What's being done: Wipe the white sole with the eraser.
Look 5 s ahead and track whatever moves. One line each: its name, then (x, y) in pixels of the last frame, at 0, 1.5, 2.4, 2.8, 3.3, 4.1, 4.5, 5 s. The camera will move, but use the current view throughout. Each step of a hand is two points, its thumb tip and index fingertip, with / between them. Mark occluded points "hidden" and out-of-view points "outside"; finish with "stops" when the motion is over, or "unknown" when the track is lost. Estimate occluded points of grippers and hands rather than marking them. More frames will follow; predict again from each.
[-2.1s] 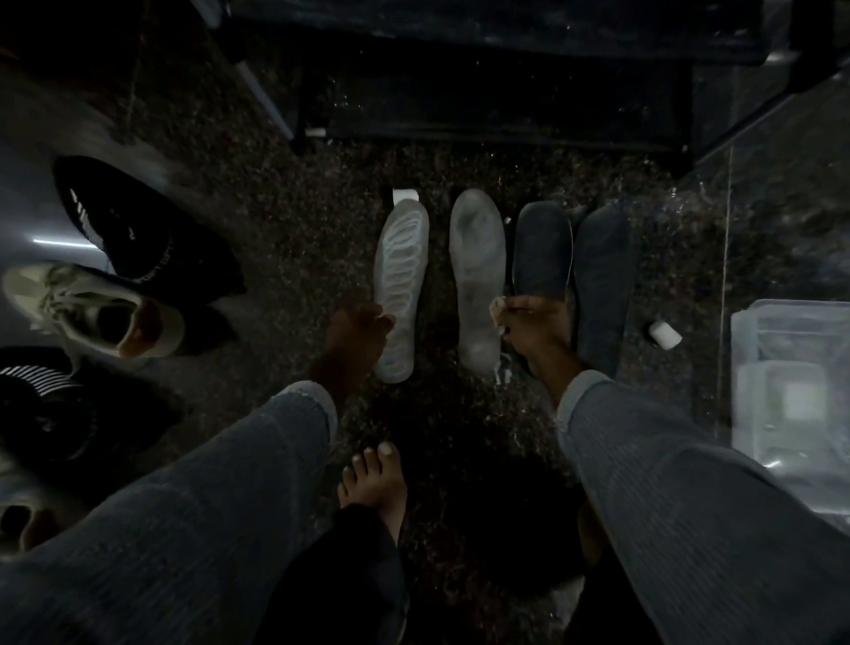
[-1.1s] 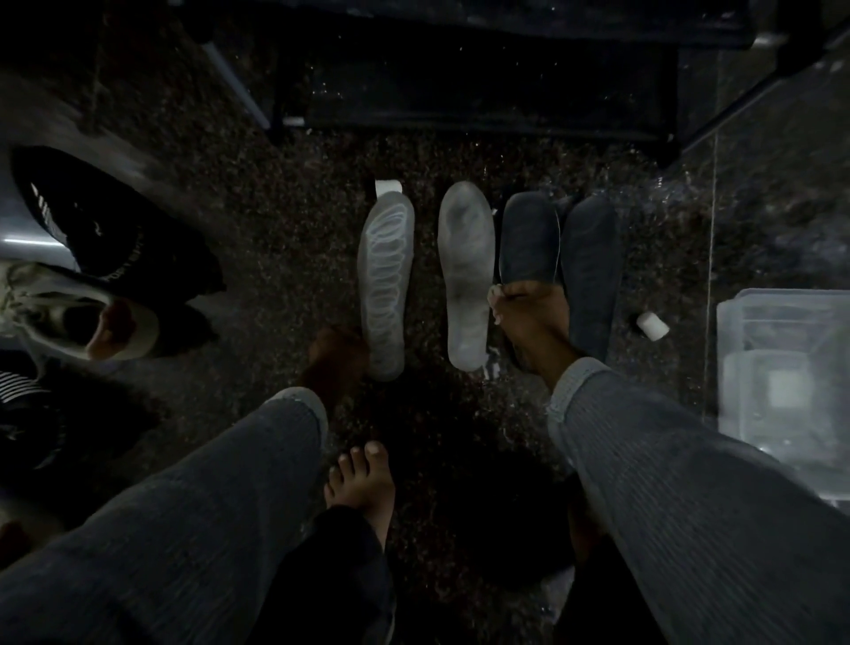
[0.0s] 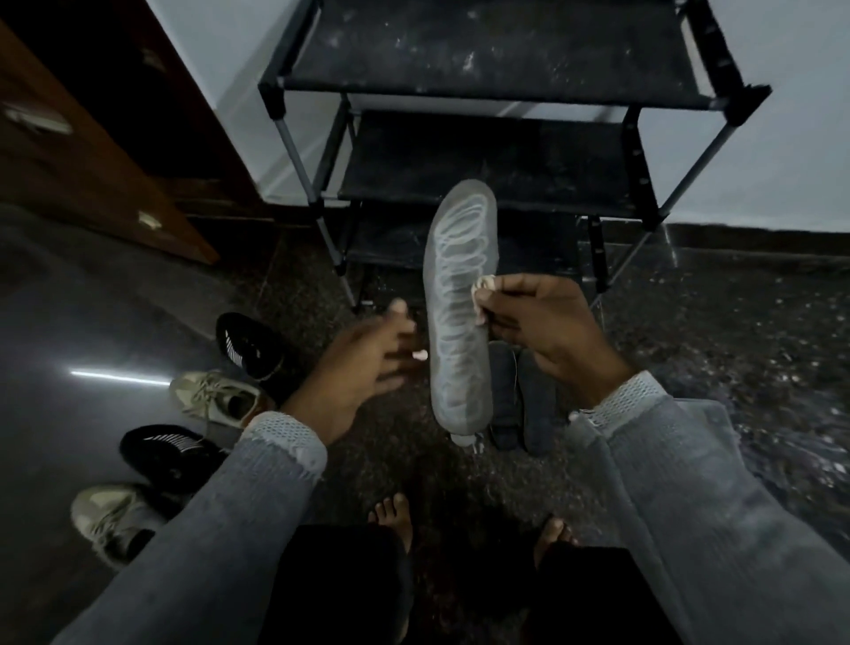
white-grey insole with chalky swirl marks: (460, 309) (444, 351) (454, 347) (458, 350) (460, 353) (440, 356) stops
small off-white eraser: (483, 286) (467, 250) (477, 241) (484, 229) (492, 227) (435, 266) (441, 259) (434, 262)
left hand: (407, 300)/(425, 326) (419, 254)/(476, 265) (429, 254)/(481, 265) (435, 254)/(485, 263) (443, 258)/(492, 269) (414, 257)/(467, 270) stops
right hand: (476, 294)/(472, 293) (462, 252)/(464, 251) (481, 239)/(476, 235) (486, 230)/(481, 231) (494, 226)/(488, 227) (442, 265)/(436, 266) (452, 256)/(444, 256) (441, 258)/(436, 257)

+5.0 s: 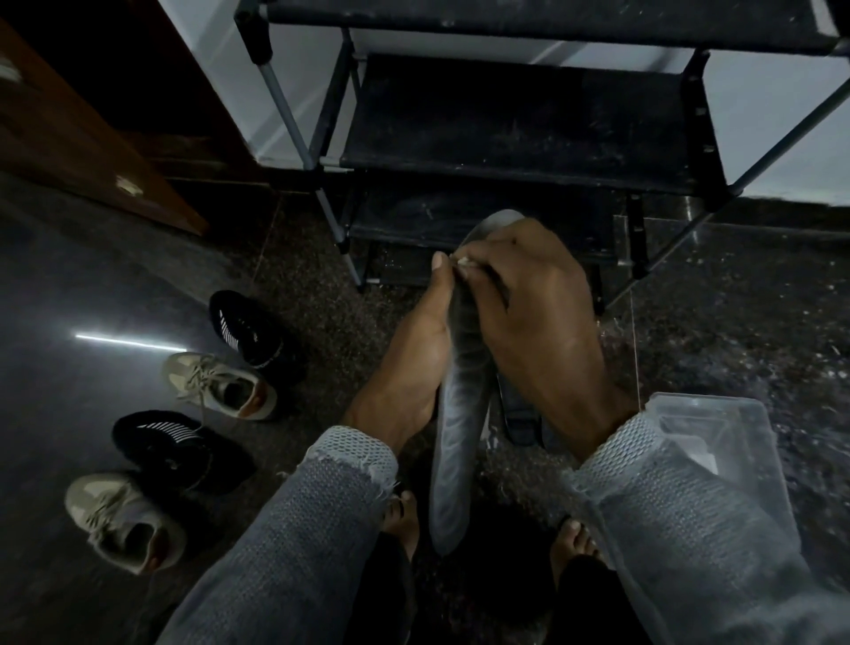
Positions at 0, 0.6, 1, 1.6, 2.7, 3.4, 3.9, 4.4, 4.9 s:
small off-white eraser: (464, 262) (489, 244) (484, 243) (522, 228) (491, 252) (517, 238) (504, 247) (489, 251) (470, 255)
right hand: (474, 258)/(466, 255) (501, 243)/(489, 242) (493, 242)/(484, 238) (529, 225)/(521, 224) (502, 249)/(495, 256) (518, 236)/(510, 239) (508, 243)/(501, 248) (495, 249)/(488, 251) (474, 253)/(466, 246)

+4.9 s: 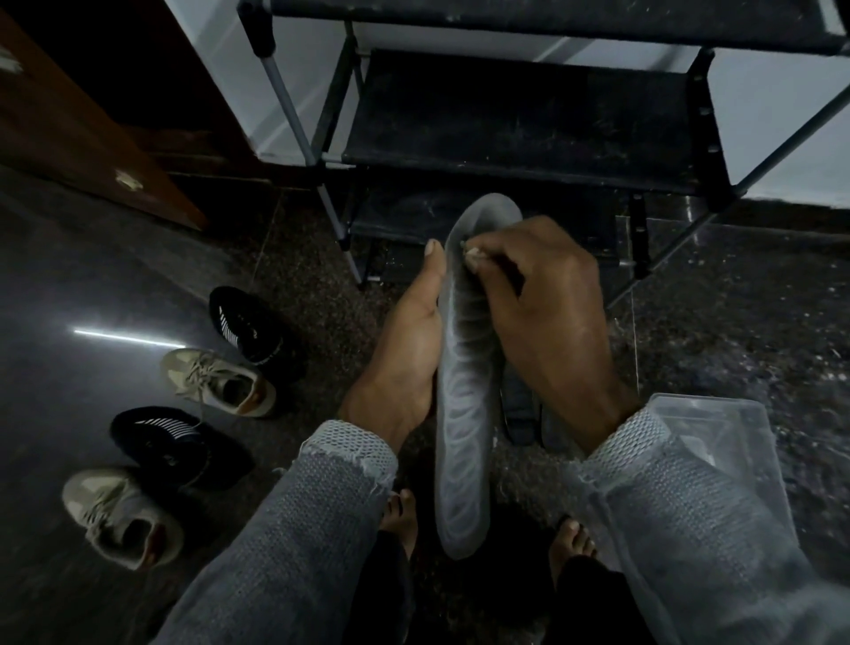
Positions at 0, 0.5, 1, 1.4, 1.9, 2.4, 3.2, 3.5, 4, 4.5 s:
white-grey insole with chalky swirl marks: (469, 372) (469, 374) (464, 370) (462, 370) (458, 369) (454, 363) (452, 362) (464, 366) (468, 371) (471, 375)
small off-white eraser: (474, 253) (476, 244) (464, 255) (460, 261) (448, 271) (448, 281) (477, 265) (507, 239) (518, 236) (532, 227)
left hand: (438, 248)/(508, 268) (442, 250)/(510, 266) (431, 246)/(502, 260) (432, 245)/(502, 260) (422, 243)/(497, 264) (416, 243)/(492, 258) (419, 246)/(489, 262) (433, 248)/(504, 262) (444, 252)/(512, 265) (449, 255)/(522, 274)
right hand: (478, 251)/(470, 244) (474, 246)/(468, 236) (461, 257)/(456, 253) (458, 257)/(450, 253) (448, 270)/(438, 266) (445, 281)/(437, 277) (478, 267)/(472, 265) (508, 238)/(501, 237) (520, 235)/(513, 235) (534, 225)/(527, 223)

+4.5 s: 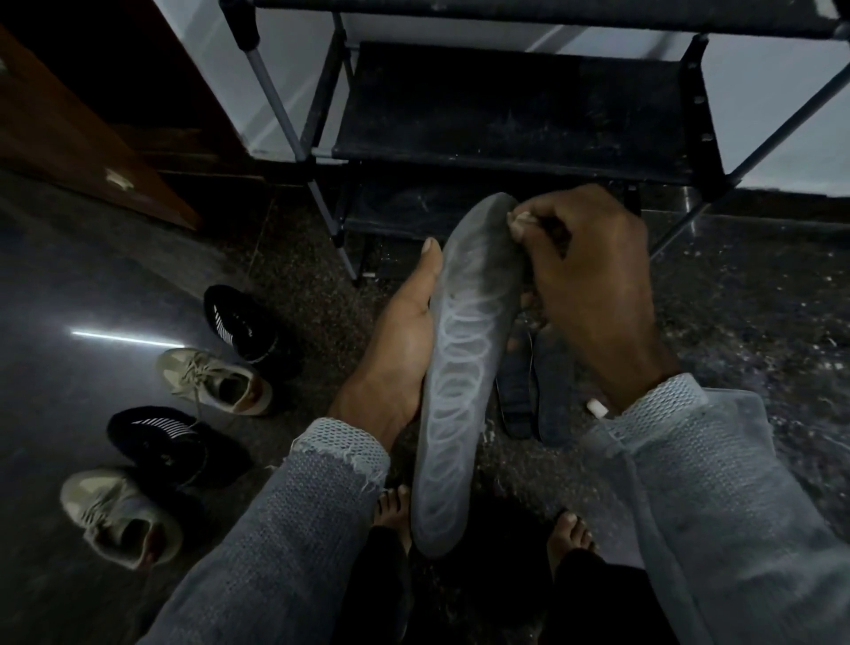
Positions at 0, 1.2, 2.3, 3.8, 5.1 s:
white-grey insole with chalky swirl marks: (461, 370) (442, 349) (436, 353) (428, 355) (442, 349)
small off-white eraser: (521, 219) (467, 257) (421, 283) (408, 326) (476, 251)
left hand: (437, 249)/(510, 267) (398, 233)/(487, 250) (392, 233)/(473, 249) (380, 230)/(462, 243) (401, 231)/(481, 249)
right hand: (522, 217)/(515, 216) (465, 261)/(459, 257) (421, 288)/(413, 273) (404, 333)/(395, 326) (479, 251)/(466, 241)

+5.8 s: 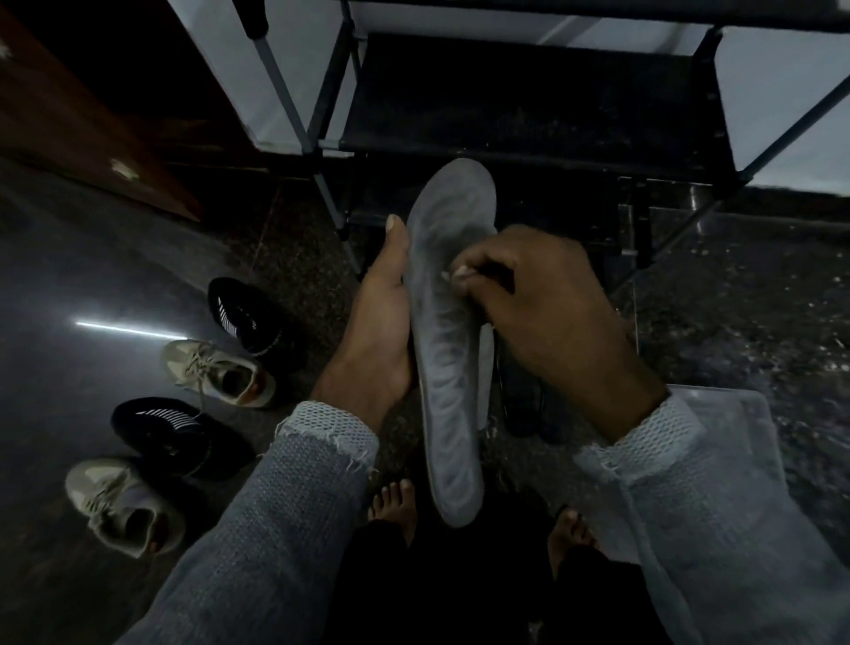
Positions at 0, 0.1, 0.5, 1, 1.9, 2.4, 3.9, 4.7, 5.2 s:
white-grey insole with chalky swirl marks: (446, 339) (454, 342) (453, 341) (451, 343) (448, 341) (445, 340) (462, 290) (450, 288) (451, 290)
small off-white eraser: (460, 273) (475, 253) (474, 256) (471, 258) (475, 256) (458, 265) (488, 248) (453, 270) (436, 275)
left hand: (398, 224)/(470, 239) (408, 225)/(480, 247) (408, 223)/(489, 250) (405, 224)/(483, 245) (401, 223)/(482, 242) (398, 222)/(483, 238) (417, 227)/(490, 246) (402, 226)/(475, 251) (401, 227)/(471, 251)
right hand: (459, 275)/(451, 278) (479, 257)/(471, 258) (480, 259)/(470, 260) (469, 263)/(459, 261) (471, 260)/(466, 261) (460, 265)/(457, 266) (491, 250)/(492, 251) (452, 276)/(449, 280) (433, 275)/(433, 280)

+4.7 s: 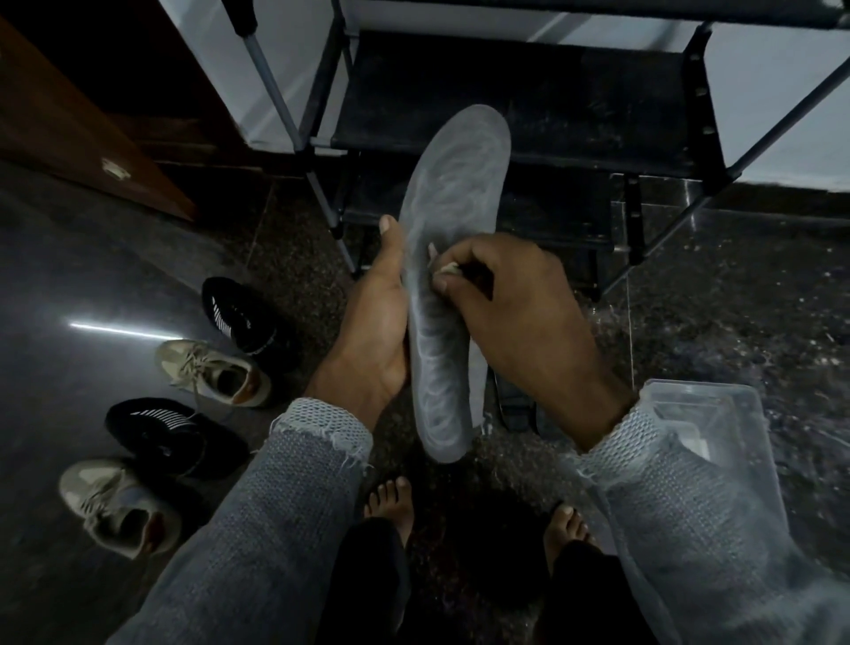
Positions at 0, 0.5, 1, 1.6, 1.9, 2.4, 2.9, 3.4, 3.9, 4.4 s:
small off-white eraser: (444, 266) (426, 272) (421, 272) (430, 261) (426, 276) (414, 281) (409, 280) (404, 294) stops
left hand: (392, 223)/(465, 247) (391, 223)/(462, 248) (386, 225)/(454, 243) (390, 226)/(466, 250) (387, 226)/(467, 248) (368, 220)/(453, 238) (369, 220)/(447, 238) (375, 219)/(452, 245) (372, 220)/(441, 237) (375, 223)/(441, 242)
right hand: (442, 272)/(439, 276) (423, 272)/(423, 276) (421, 276)/(417, 280) (433, 257)/(436, 273) (427, 277)/(425, 288) (416, 290)/(414, 299) (413, 288)/(408, 289) (408, 296)/(403, 299) (406, 293)/(401, 298) (408, 286)/(404, 289)

